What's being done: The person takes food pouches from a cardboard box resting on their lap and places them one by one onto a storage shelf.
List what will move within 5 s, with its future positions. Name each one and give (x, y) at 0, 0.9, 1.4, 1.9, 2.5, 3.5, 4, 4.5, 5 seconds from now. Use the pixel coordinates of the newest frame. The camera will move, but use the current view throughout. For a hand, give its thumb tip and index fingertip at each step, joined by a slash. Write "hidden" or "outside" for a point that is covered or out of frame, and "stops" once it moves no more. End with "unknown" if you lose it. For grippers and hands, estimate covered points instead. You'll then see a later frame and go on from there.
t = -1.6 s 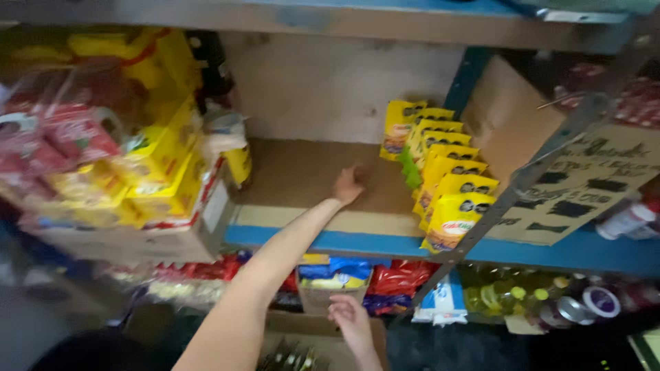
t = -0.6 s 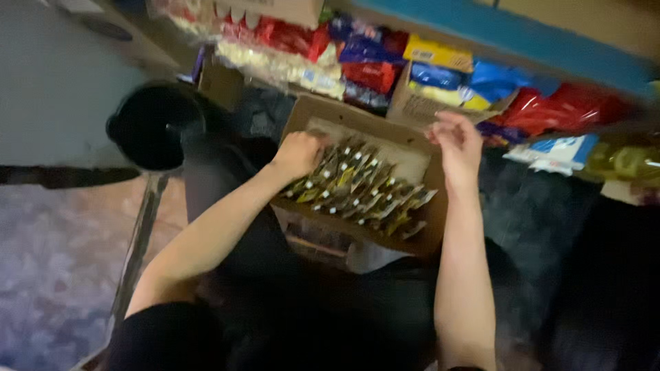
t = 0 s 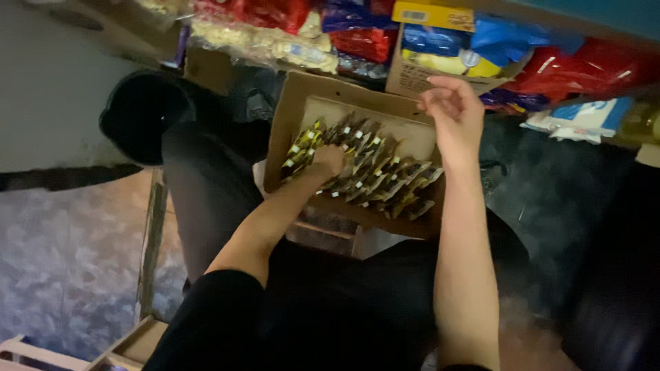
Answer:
yellow mayonnaise pouch: hidden hidden (346, 150) (386, 144) (416, 141) (410, 141) (417, 137) (389, 140) (377, 124)
left hand: (340, 159)/(336, 166) (342, 165)/(332, 169) (334, 112)/(334, 117) (347, 109)/(366, 100) (388, 158)/(395, 131) (375, 156)/(378, 141) (383, 160)/(383, 142) (378, 188)/(378, 166) (381, 178)/(383, 137)
right hand: (428, 95)/(431, 80) (403, 98)/(398, 89) (372, 146)/(342, 145) (367, 175)/(373, 144) (407, 153)/(410, 133) (388, 155)/(401, 132) (387, 153)/(402, 132) (369, 193)/(376, 141) (380, 179)/(392, 127)

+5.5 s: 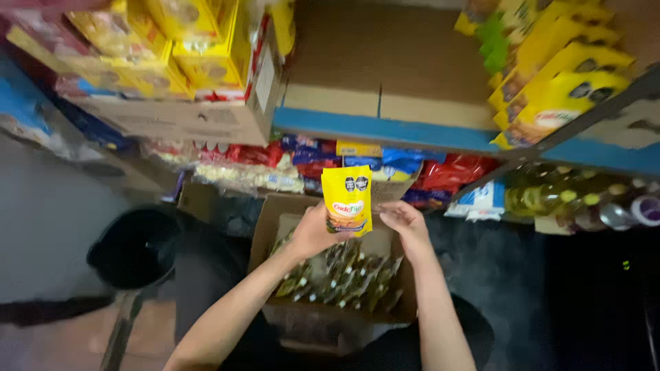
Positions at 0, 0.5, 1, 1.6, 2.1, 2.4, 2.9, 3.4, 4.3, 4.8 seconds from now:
yellow mayonnaise pouch: (348, 201) (430, 95) (460, 25) (470, 10) (473, 8) (476, 7) (480, 5) (484, 7) hidden hidden
left hand: (360, 237)/(345, 208) (421, 136)/(417, 106) (447, 64)/(442, 46) (455, 43)/(457, 23) (455, 37)/(462, 13) (455, 35)/(460, 19) (457, 47)/(462, 18) (453, 42)/(442, 34) (320, 233)/(322, 226) (294, 228)/(293, 223)
right hand: (377, 220)/(378, 208) (373, 204)/(374, 198) (379, 196)/(379, 193) (375, 196)/(373, 193) (376, 196)/(373, 194) (373, 197)/(370, 194) (371, 194)/(368, 194) (373, 198)/(370, 195) (373, 211)/(373, 202) (369, 209)/(369, 202)

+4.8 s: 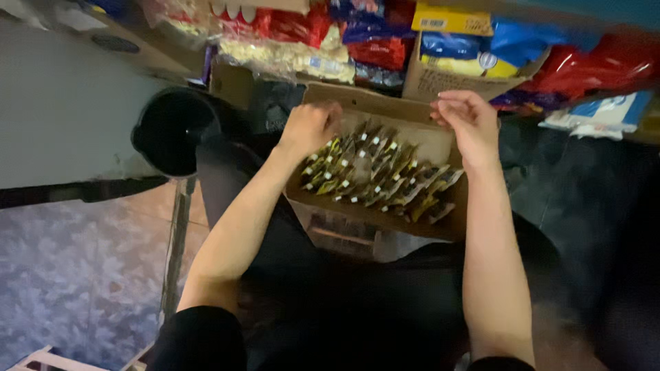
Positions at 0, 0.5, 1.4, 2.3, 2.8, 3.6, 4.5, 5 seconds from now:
yellow mayonnaise pouch: hidden hidden hidden (384, 161) (372, 142) (420, 124) stops
left hand: (337, 122)/(336, 116) (338, 153)/(328, 156) (330, 184)/(325, 188) (370, 157)/(359, 158) (345, 105)/(333, 79) (395, 147)/(394, 112) (386, 151)/(382, 118) (393, 157)/(388, 131)
right hand: (439, 105)/(440, 95) (451, 113)/(452, 105) (452, 111)/(453, 103) (380, 187)/(380, 154) (358, 177)/(359, 156) (413, 139)/(405, 129) (396, 149)/(403, 130) (396, 148)/(405, 127)

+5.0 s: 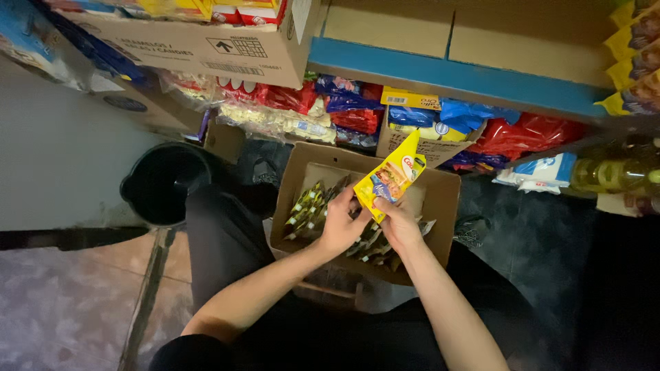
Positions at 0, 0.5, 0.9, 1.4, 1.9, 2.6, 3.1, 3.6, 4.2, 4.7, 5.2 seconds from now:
yellow mayonnaise pouch: (391, 177) (394, 170) (373, 181) (375, 175) (436, 112) outside outside outside outside outside outside
left hand: (372, 203)/(367, 181) (375, 209)/(372, 183) (376, 219)/(371, 202) (383, 216)/(365, 203) (431, 157)/(421, 137) outside outside outside outside outside outside
right hand: (374, 196)/(381, 178) (371, 203)/(383, 173) (365, 225)/(366, 187) (377, 217)/(379, 181) (391, 191)/(397, 166) (395, 182)/(398, 166) (390, 186)/(393, 169) (389, 185)/(390, 170) (385, 186)/(387, 169) stops

